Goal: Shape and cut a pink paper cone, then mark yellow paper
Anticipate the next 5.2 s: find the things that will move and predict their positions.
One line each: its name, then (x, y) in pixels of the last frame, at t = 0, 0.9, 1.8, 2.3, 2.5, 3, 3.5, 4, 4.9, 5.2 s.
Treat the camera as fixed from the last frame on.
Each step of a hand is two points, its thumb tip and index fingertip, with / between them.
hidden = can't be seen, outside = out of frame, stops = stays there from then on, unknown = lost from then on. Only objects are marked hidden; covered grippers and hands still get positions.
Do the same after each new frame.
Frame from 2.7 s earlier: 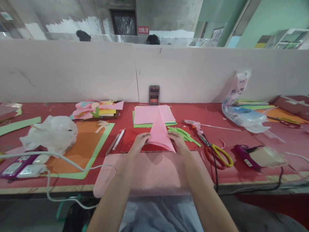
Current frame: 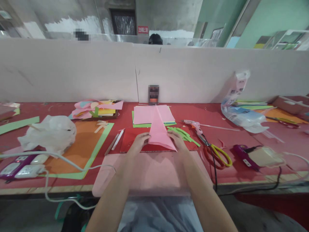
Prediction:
folded pink paper cone: (159, 133) (158, 144) (159, 146) (159, 146) (159, 147) (159, 148) (160, 151) stops
left hand: (151, 137)/(153, 135) (147, 135)/(150, 134) (152, 134)/(153, 137) (153, 135)/(153, 136) (153, 135)/(153, 136) (154, 136)/(153, 137) (156, 139)/(156, 141) (157, 140)/(157, 141) (155, 137)/(156, 139) (153, 134)/(154, 136)
right hand: (167, 134)/(167, 133) (167, 136)/(164, 135) (164, 134)/(164, 138) (165, 133)/(166, 139) (165, 133)/(168, 140) (162, 135)/(163, 138) (161, 137)/(162, 140) (162, 137)/(162, 142) (163, 135)/(169, 141) (163, 134)/(169, 141)

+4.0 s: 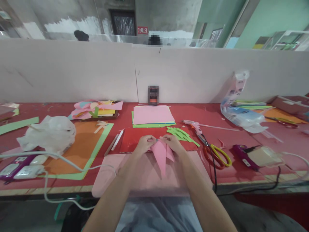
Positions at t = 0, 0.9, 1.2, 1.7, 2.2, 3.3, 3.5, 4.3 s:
folded pink paper cone: (160, 152) (161, 151) (161, 151) (159, 147) (156, 141) (153, 137) (154, 138) (158, 143)
left hand: (156, 140)/(157, 142) (155, 137)/(156, 139) (152, 135)/(154, 137) (155, 137)/(153, 135) (153, 135)/(151, 133) (150, 132)/(149, 129) (150, 132)/(150, 129) (155, 136)/(153, 135)
right hand: (161, 138)/(162, 142) (163, 135)/(168, 141) (163, 135)/(169, 141) (163, 135)/(163, 139) (165, 133)/(167, 138) (174, 129)/(164, 129) (173, 129)/(165, 130) (167, 132)/(166, 134)

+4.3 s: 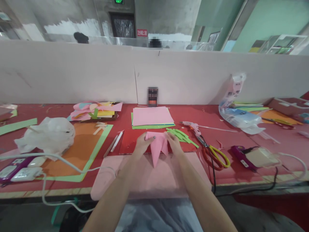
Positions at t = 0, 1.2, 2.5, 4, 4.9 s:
folded pink paper cone: (157, 144) (156, 146) (158, 141) (159, 134) (159, 141)
left hand: (155, 137)/(152, 136) (153, 136)/(147, 127) (149, 135)/(150, 129) (145, 132)/(149, 133) (154, 137)/(153, 138)

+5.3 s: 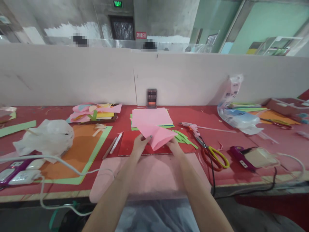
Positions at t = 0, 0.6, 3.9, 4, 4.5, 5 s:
folded pink paper cone: (157, 136) (152, 132) (151, 134) (151, 134) (151, 133) (147, 103)
scissors with red and yellow handles: (211, 154) (211, 154) (208, 149) (207, 149) (203, 136) (169, 145)
left hand: (151, 137)/(150, 134) (151, 137)/(150, 136) (150, 137)/(149, 138) (150, 136)/(149, 137) (149, 136)/(149, 138) (146, 107)/(145, 105)

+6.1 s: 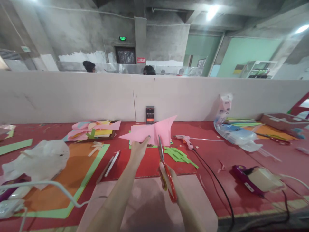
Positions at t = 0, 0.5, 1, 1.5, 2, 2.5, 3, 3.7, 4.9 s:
folded pink paper cone: (149, 133) (149, 133) (149, 133) (149, 134) (148, 135) (151, 137) (151, 141) (151, 143) (151, 144)
left hand: (150, 137)/(149, 136) (150, 137)/(149, 136) (150, 138)/(148, 136) (150, 139)/(149, 137) (150, 139)/(150, 137) (152, 141)/(151, 140) (154, 145)/(152, 143) (154, 146)/(153, 145) (154, 149)/(153, 146)
right hand: (161, 163)/(158, 171) (160, 162)/(159, 171) (160, 163)/(161, 173) (160, 164)/(163, 176) (161, 164)/(163, 177) (161, 164)/(160, 171) (161, 163)/(160, 172) (162, 162)/(162, 174) unknown

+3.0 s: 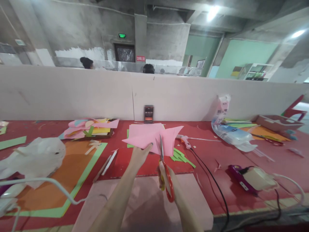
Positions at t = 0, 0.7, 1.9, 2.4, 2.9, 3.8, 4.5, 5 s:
folded pink paper cone: (150, 140) (149, 142) (149, 143) (148, 145) (143, 147) (139, 155) (142, 155) (143, 155)
scissors with red and yellow handles: (164, 169) (164, 170) hidden (165, 168) (168, 167) (181, 163) stops
left hand: (152, 144)/(151, 142) (153, 145)/(151, 144) (153, 148)/(151, 145) (153, 149)/(152, 147) (148, 150)/(146, 148) (140, 148)/(141, 149) (142, 148)/(143, 149) (141, 145)/(144, 149)

